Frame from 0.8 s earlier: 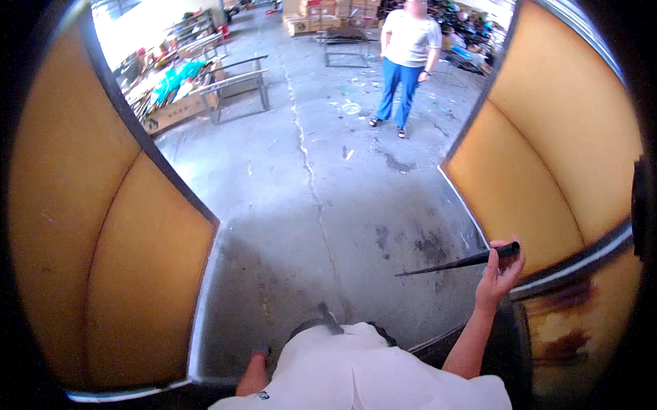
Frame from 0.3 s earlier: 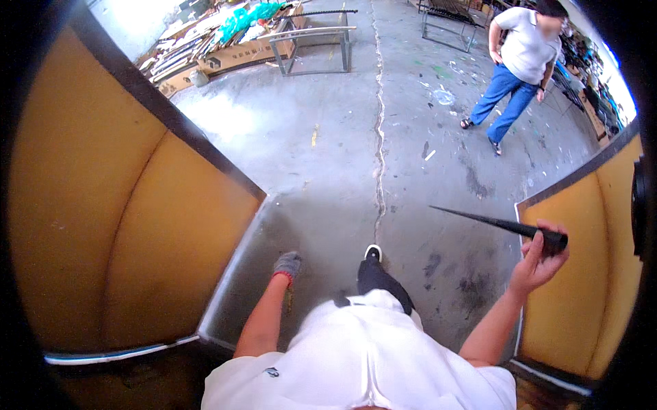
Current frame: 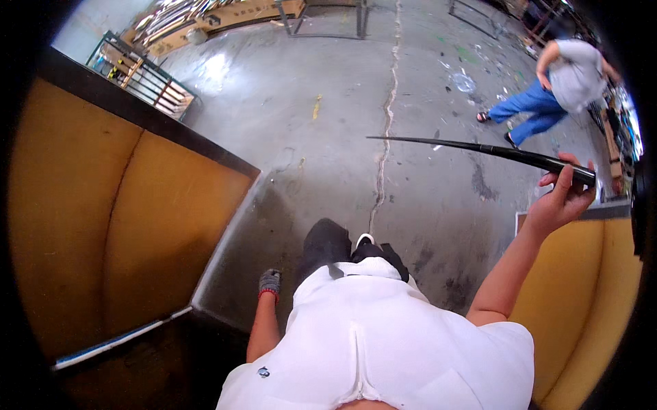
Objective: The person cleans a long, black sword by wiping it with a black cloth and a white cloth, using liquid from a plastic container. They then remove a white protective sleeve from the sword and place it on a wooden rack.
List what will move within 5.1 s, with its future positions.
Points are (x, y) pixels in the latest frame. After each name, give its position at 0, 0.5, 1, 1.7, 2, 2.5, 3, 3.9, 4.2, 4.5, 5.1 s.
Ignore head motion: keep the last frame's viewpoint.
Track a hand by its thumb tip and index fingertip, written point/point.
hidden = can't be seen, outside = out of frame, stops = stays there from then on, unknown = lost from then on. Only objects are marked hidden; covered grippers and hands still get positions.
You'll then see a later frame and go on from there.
long black tapered rod: (488, 150) (367, 8) outside outside outside outside outside (128, 17) (114, 36) (102, 55) (95, 66)
left hand: (279, 273)/(279, 273) (283, 206)/(283, 211) (263, 119)/(265, 123) (256, 121)/(258, 126) (238, 93)/(240, 97) (190, 50)/(191, 53) (200, 49)/(202, 53) (167, 53)/(169, 52) (174, 38)/(177, 37) (174, 34)/(177, 34) (157, 41)/(159, 42)
right hand: (568, 166)/(587, 162) outside outside outside outside outside outside (128, 13)/(127, 11) (112, 33)/(109, 33) (99, 54)/(97, 55) (95, 71)/(92, 73)

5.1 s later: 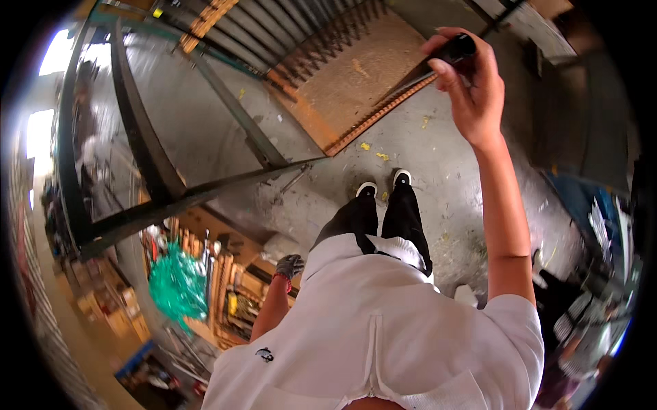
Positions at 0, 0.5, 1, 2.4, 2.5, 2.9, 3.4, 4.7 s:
long black tapered rod: (419, 74) (321, 67) (343, 94) (313, 123) (310, 125) (318, 121) (386, 147) (386, 147)
left hand: (302, 264)/(303, 261) (358, 307)/(358, 305) (360, 307)/(360, 302) (365, 306)/(362, 301) (365, 306)/(362, 301) (355, 305)/(352, 301) (327, 223)/(325, 220) (427, 194)/(423, 191)
right hand: (431, 65)/(445, 35) (321, 83)/(304, 61) (304, 137)/(292, 127) (276, 167)/(254, 165) (276, 169)/(251, 168) (281, 166)/(253, 155) (481, 176)/(483, 177) (572, 322)/(573, 329)

